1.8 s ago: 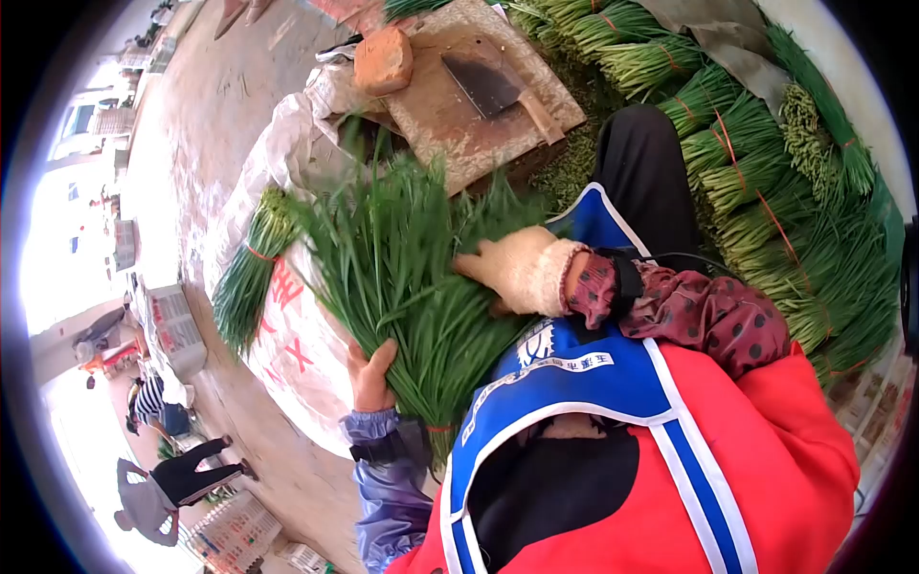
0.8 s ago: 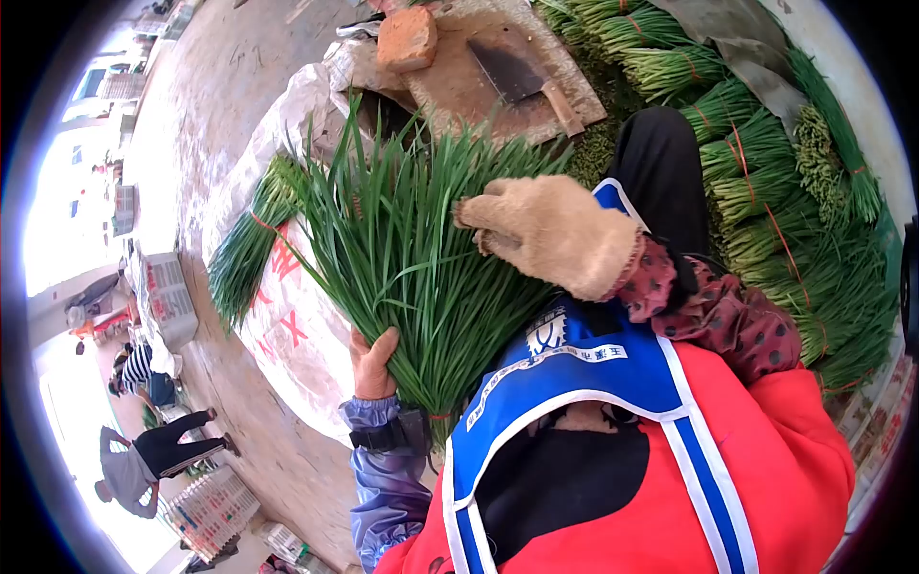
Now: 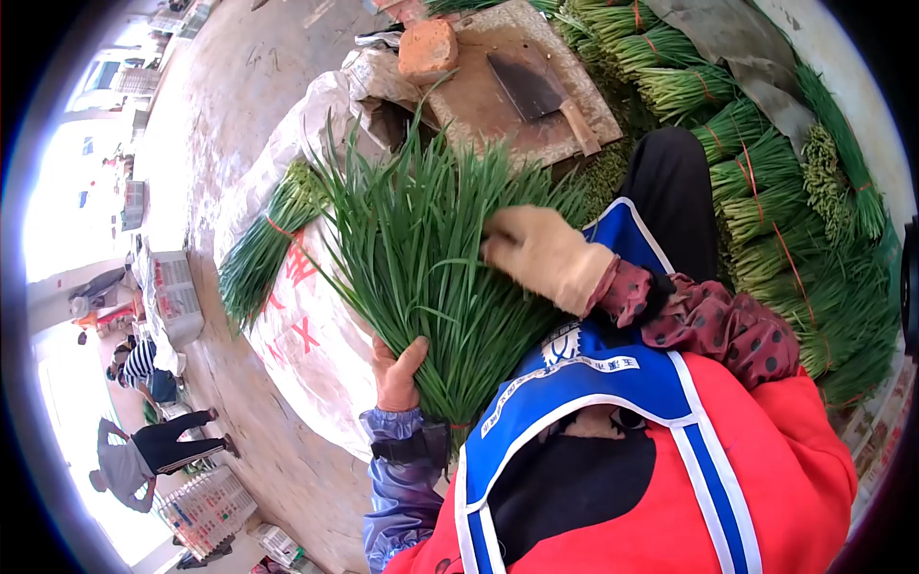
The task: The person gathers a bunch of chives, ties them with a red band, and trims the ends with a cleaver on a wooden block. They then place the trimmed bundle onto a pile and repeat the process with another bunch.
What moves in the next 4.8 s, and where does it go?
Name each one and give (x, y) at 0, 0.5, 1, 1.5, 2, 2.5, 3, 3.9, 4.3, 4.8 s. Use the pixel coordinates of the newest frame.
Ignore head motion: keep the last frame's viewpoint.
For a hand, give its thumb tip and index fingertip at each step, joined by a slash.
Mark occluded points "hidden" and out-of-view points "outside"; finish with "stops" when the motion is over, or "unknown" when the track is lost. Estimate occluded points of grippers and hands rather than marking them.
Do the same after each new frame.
chive bundle with red band: (438, 294) (448, 309) (449, 293) (471, 262) (399, 268) (406, 275) (401, 270) (409, 274) (415, 281) (439, 317)
left hand: (421, 339)/(404, 304) (430, 339)/(419, 313) (393, 344)/(363, 301) (495, 350)/(423, 282) (396, 326)/(381, 298) (404, 324)/(385, 293) (405, 330)/(386, 296) (410, 329)/(393, 290) (413, 323)/(392, 288) (397, 306)/(341, 246)
right hand: (490, 240)/(490, 229) (439, 204)/(422, 179) (587, 229)/(579, 189) (459, 239)/(435, 179) (619, 88)/(609, 79) (542, 304)/(530, 262) (518, 183)/(511, 186) (441, 175)/(440, 164) (420, 153)/(415, 146) (492, 281)/(433, 236)

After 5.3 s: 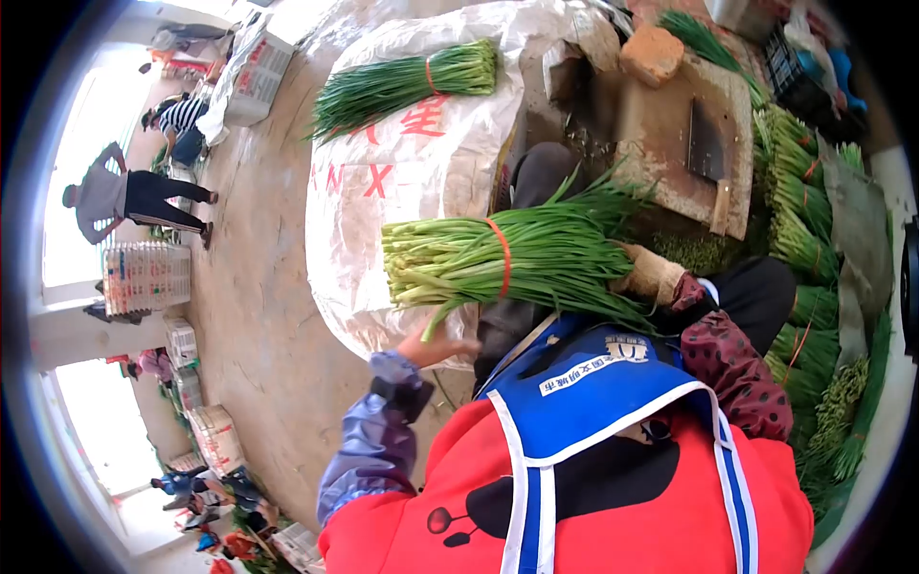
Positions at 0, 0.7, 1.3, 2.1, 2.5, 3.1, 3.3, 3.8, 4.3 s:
chive bundle with red band: (524, 255) (566, 61) (642, 126) (651, 116) (634, 108) (673, 124) (696, 139) (684, 132) (701, 99)
cleaver with wooden handle: (708, 151) (708, 151) (708, 151) (786, 146) (738, 166) (727, 151) (724, 147) (716, 136) (740, 174)
left hand: (479, 343)/(467, 288) (567, 45)/outside (662, 154)/(671, 109) (709, 165)/(713, 124) (706, 164)/(703, 132) (704, 163)/(705, 138) (699, 160)/(703, 131) (678, 147)/(700, 109) (713, 106)/(703, 75)
right hand: (606, 284)/(595, 246) (672, 263)/(681, 226) (728, 205)/(739, 195) (796, 183)/(799, 180) (755, 211)/(761, 214) (736, 198)/(738, 191) (724, 188)/(724, 188) (723, 195)/(723, 190) (755, 175)/(773, 157)

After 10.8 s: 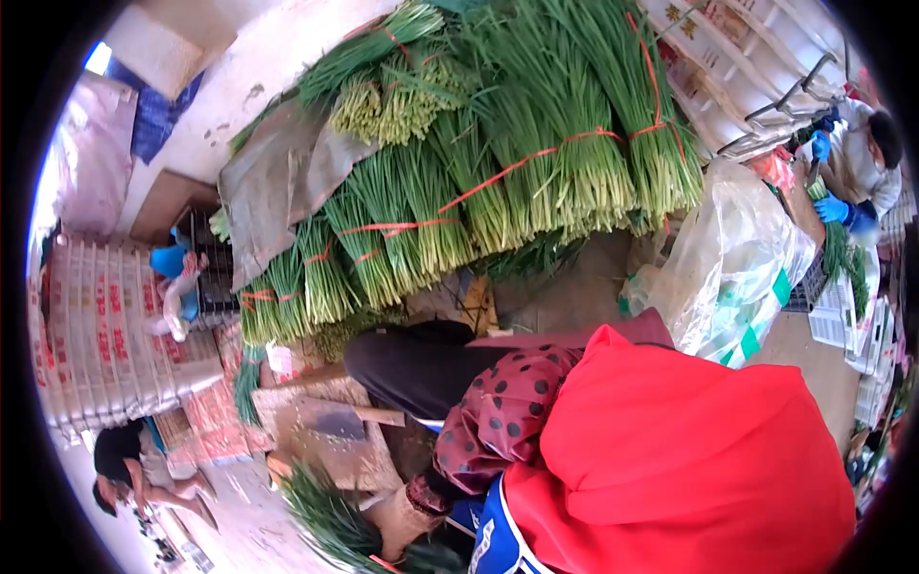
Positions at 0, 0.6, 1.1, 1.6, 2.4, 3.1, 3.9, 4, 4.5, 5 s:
chive bundle with red band: hidden (394, 568) (393, 562) (389, 563) (375, 555) (384, 556) (383, 553) (383, 550) (383, 554) outside

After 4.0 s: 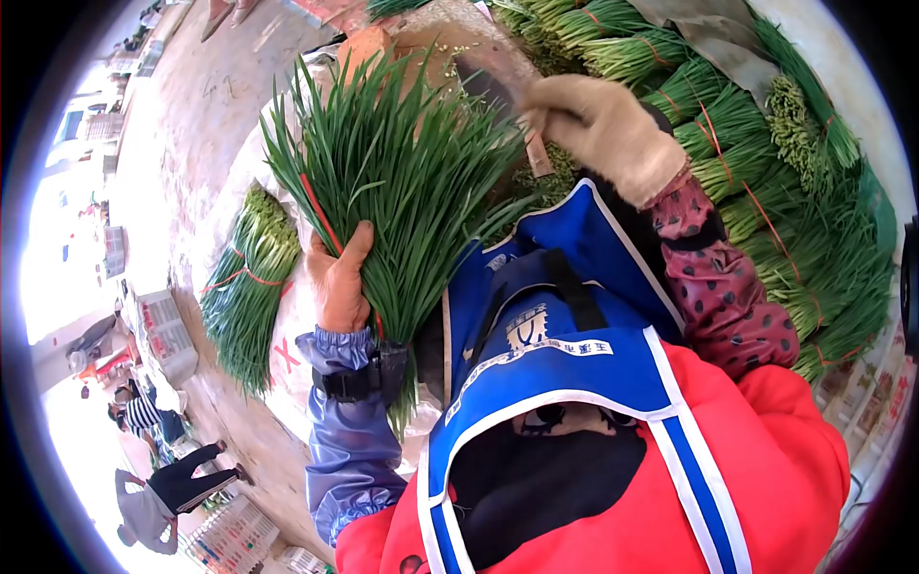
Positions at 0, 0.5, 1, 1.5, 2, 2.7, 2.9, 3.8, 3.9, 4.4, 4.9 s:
chive bundle with red band: (395, 208) (385, 211) (345, 244) (351, 242) (372, 237) (390, 222) (383, 224) (375, 245) (370, 247) (473, 261) (476, 252)
left hand: (366, 220)/(354, 196) (353, 216)/(352, 201) (282, 253)/(284, 231) (301, 254)/(297, 229) (319, 243)/(308, 220) (348, 233)/(328, 214) (337, 232)/(321, 213) (306, 238)/(304, 225) (299, 239)/(301, 227) (430, 350)/(409, 270) (433, 278)/(429, 246)
right hand: (539, 125)/(521, 103) (491, 160)/(470, 141) (461, 248)/(425, 227) (488, 190)/(460, 145) (542, 158)/(518, 113) (480, 274)/(470, 259) (469, 247)/(457, 232) (487, 289)/(459, 261) (491, 300)/(464, 276) (491, 235)/(466, 200) (508, 192)/(488, 159)

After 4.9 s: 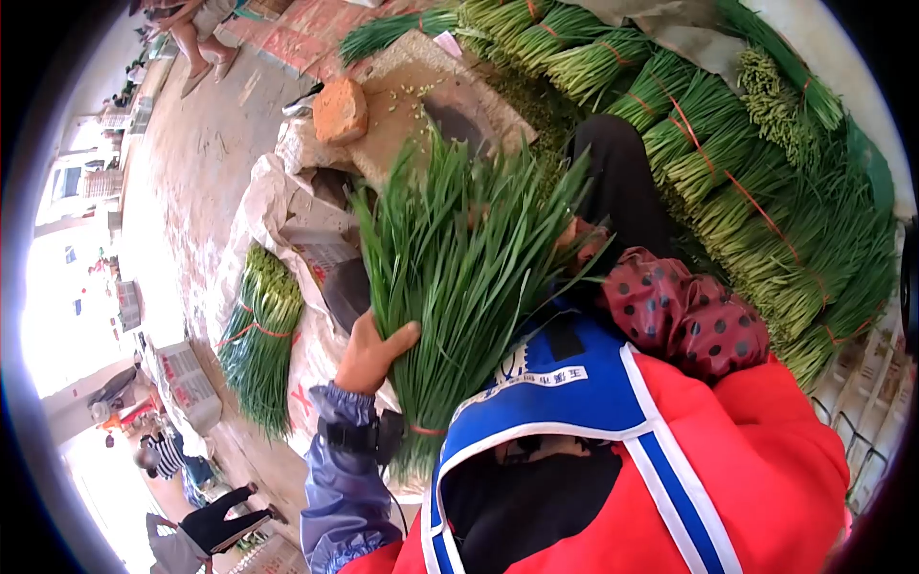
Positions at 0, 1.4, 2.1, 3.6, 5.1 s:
chive bundle with red band: (452, 294) (431, 335) (445, 312) (438, 286) (373, 303)
left hand: (414, 325)/(410, 293) (408, 322)/(385, 299) (414, 317)/(392, 297) (426, 332)/(367, 285) (350, 314)/(336, 294)
right hand: (475, 233)/(453, 204) (415, 259)/(416, 266) (452, 195)/(450, 205) (513, 269)/(494, 237) (398, 265)/(398, 244)

